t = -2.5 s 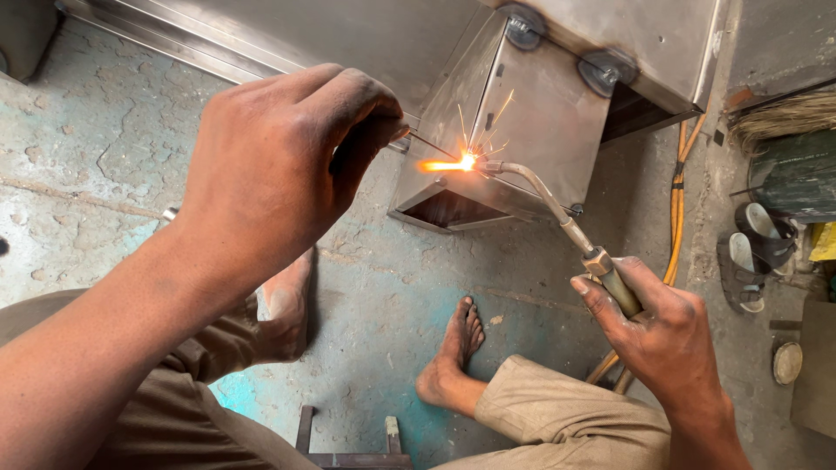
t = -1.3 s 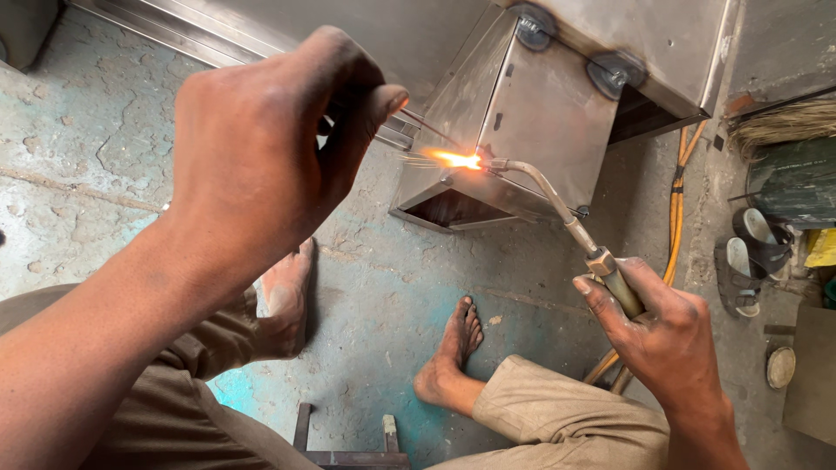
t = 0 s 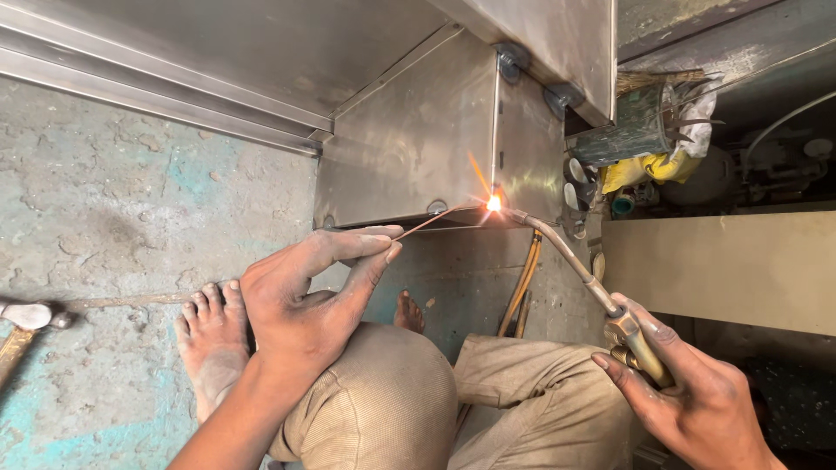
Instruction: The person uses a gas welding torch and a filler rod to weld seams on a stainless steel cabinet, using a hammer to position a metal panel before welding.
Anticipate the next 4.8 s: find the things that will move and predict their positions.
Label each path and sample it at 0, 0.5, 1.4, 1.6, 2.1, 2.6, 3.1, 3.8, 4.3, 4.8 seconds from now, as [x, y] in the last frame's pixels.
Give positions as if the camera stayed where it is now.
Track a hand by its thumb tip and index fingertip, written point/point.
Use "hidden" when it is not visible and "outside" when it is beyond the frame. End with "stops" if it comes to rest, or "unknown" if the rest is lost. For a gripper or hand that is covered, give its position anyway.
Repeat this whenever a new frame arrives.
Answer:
gas welding torch: [602, 296] [597, 296] [596, 293] [596, 292] [601, 282] [673, 250] [581, 268] [560, 277] stops
thin filler rod: [426, 222] [420, 222] [421, 220] [420, 220] [418, 219] [631, 301] [637, 256] [596, 237] [606, 240] [605, 242]
left hand: [386, 252]/[378, 237] [384, 248]/[374, 236] [384, 244]/[375, 232] [382, 244]/[374, 232] [374, 242]/[365, 230] [594, 305]/[605, 285] [623, 250]/[643, 243] [576, 244]/[595, 234] [589, 245]/[605, 238] [589, 243]/[606, 238]
right hand: [616, 370]/[630, 303] [608, 368]/[623, 302] [605, 367]/[619, 301] [605, 366]/[619, 302] [608, 366]/[621, 296] [656, 288]/[665, 275] [587, 312]/[591, 293] [572, 318]/[577, 303] [569, 317]/[574, 305] [576, 318]/[579, 300]

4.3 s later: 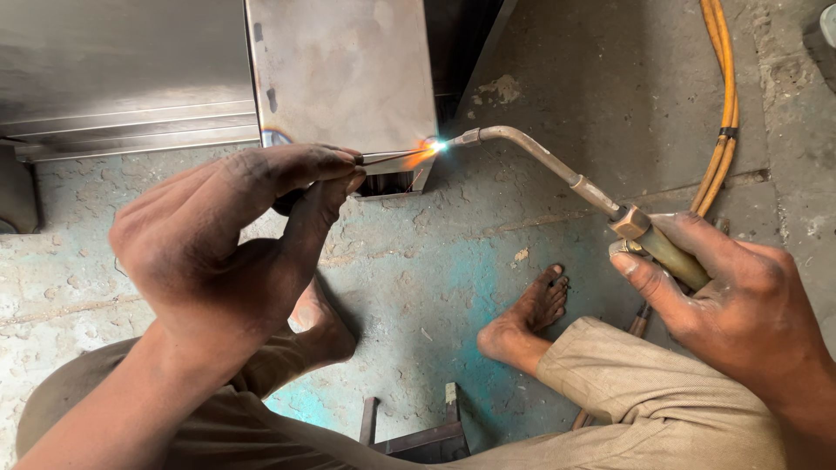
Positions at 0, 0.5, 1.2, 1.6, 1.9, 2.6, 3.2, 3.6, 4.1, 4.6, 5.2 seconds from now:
left hand: [352, 172]/[336, 157] [351, 168]/[340, 156] [351, 171]/[339, 159] [349, 172]/[333, 160] [350, 173]/[334, 161] [348, 171]/[333, 164] [348, 172]/[334, 165] [344, 167]/[334, 163] [347, 170]/[335, 162] [321, 171]/[309, 164] [321, 180]/[300, 167]

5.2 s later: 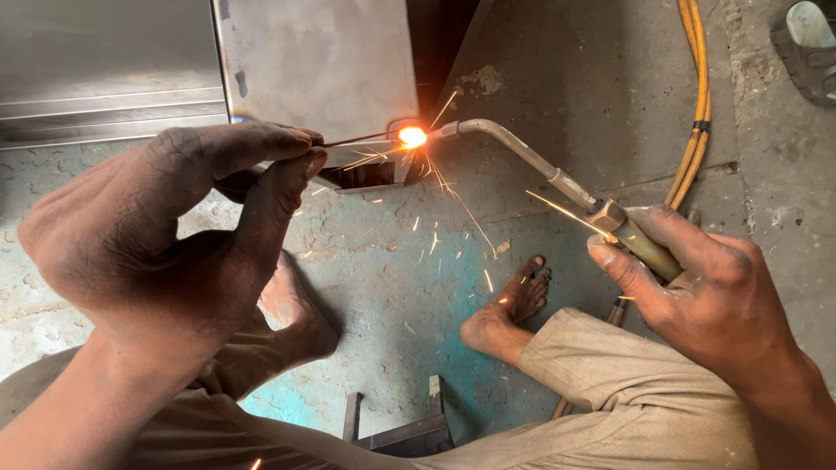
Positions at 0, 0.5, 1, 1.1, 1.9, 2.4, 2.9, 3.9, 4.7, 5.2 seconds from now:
gas welding torch: [580, 197] [581, 195] [597, 151] [631, 124] [517, 237] [514, 240] [505, 246] stops
thin filler rod: [358, 138] [359, 139] [359, 192] [371, 236] [396, 211] [394, 218] [392, 218] [394, 212] stops
left hand: [301, 161]/[278, 145] [299, 159]/[276, 143] [302, 246]/[280, 235] [366, 308]/[336, 297] [384, 257]/[355, 281] [383, 274]/[368, 287] [376, 275]/[376, 281] [368, 271]/[379, 264] [371, 266]/[379, 261] [379, 262]/[382, 257]
right hand: [596, 256]/[626, 241] [602, 259]/[619, 233] [609, 227]/[630, 218] [627, 199]/[640, 190] [520, 279]/[531, 257] [514, 290]/[514, 273] [510, 288]/[516, 265] [511, 288]/[517, 267] [514, 291]/[517, 272] [512, 286]/[515, 264]

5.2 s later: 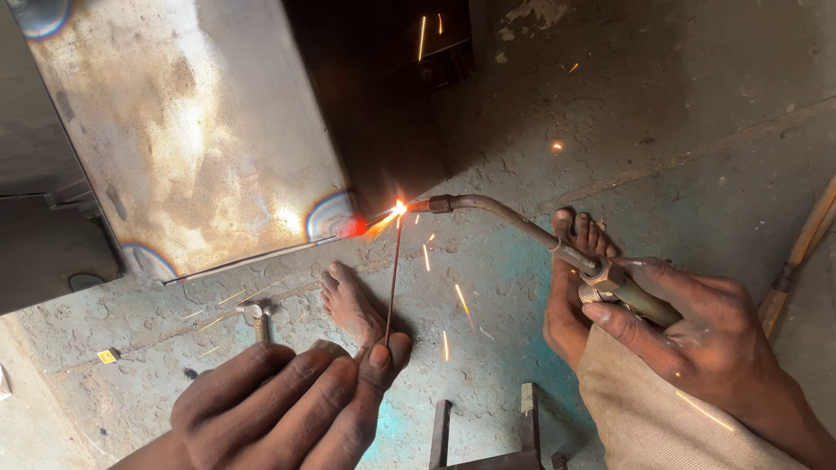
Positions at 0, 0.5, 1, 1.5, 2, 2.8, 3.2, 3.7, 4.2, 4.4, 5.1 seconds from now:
thin filler rod: [393, 278] [394, 275] [395, 271] [397, 269] [398, 267] [404, 263] [404, 262] [405, 256] [407, 252] [407, 252] [412, 246]
left hand: [380, 355]/[374, 362] [382, 356]/[373, 364] [384, 350]/[384, 341] [374, 346]/[372, 350] [383, 342]/[385, 338] [395, 344]/[392, 329] [400, 329]/[389, 334] [399, 339]/[399, 322] [409, 315]/[403, 314] [413, 322]/[400, 320] [412, 297]/[406, 308]
right hand: [602, 321]/[605, 285] [607, 321]/[608, 268] [605, 319]/[605, 279] stops

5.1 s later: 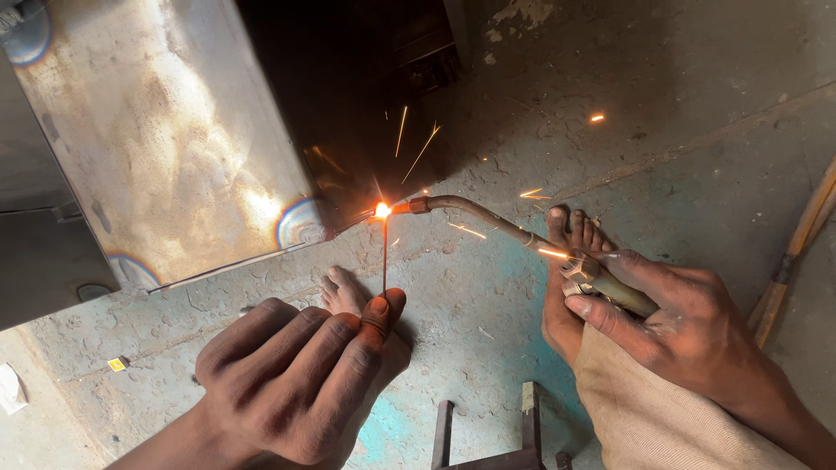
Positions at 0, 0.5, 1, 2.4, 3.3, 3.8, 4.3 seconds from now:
gas welding torch: [556, 253] [573, 261] [555, 252] outside [416, 389] [405, 388] [409, 385]
thin filler rod: [384, 256] [414, 276] [443, 325] outside [167, 324] [175, 316] [145, 320]
left hand: [385, 307]/[377, 318] [400, 343]/[392, 343] [406, 390]/[412, 370] outside [156, 334]/[139, 327] [155, 326]/[146, 328] [128, 347]/[121, 333]
right hand: [590, 311]/[590, 277] [599, 316]/[601, 272] [585, 310]/[587, 278] outside [428, 409]/[407, 416] [409, 397]/[382, 408] [412, 400]/[384, 413]

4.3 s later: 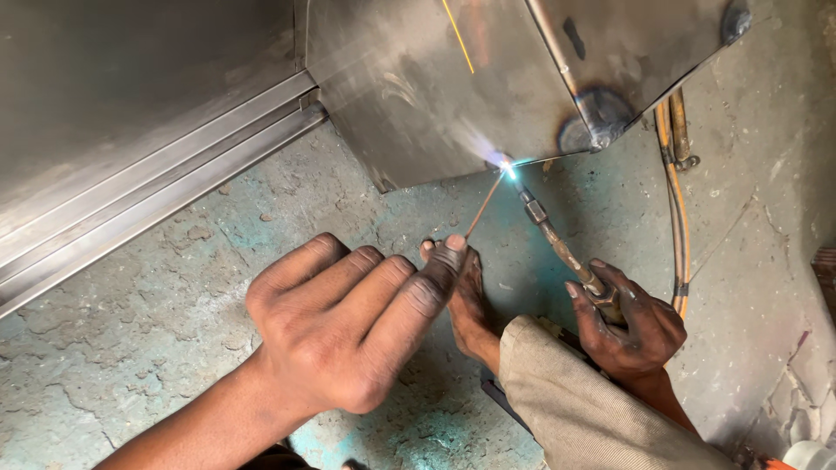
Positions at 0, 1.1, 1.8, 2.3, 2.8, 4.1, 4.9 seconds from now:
left hand: [423, 281]/[435, 250] [448, 265]/[446, 255] [442, 274]/[449, 254] [438, 268]/[437, 263] [441, 276]/[447, 252] [441, 237]/[422, 258] [442, 252]/[438, 249]
right hand: [570, 286]/[578, 292] [583, 283]/[596, 274] [580, 290]/[574, 290] [584, 281]/[579, 286] [582, 287]/[578, 287] [582, 287]/[576, 290] [581, 287]/[574, 293]

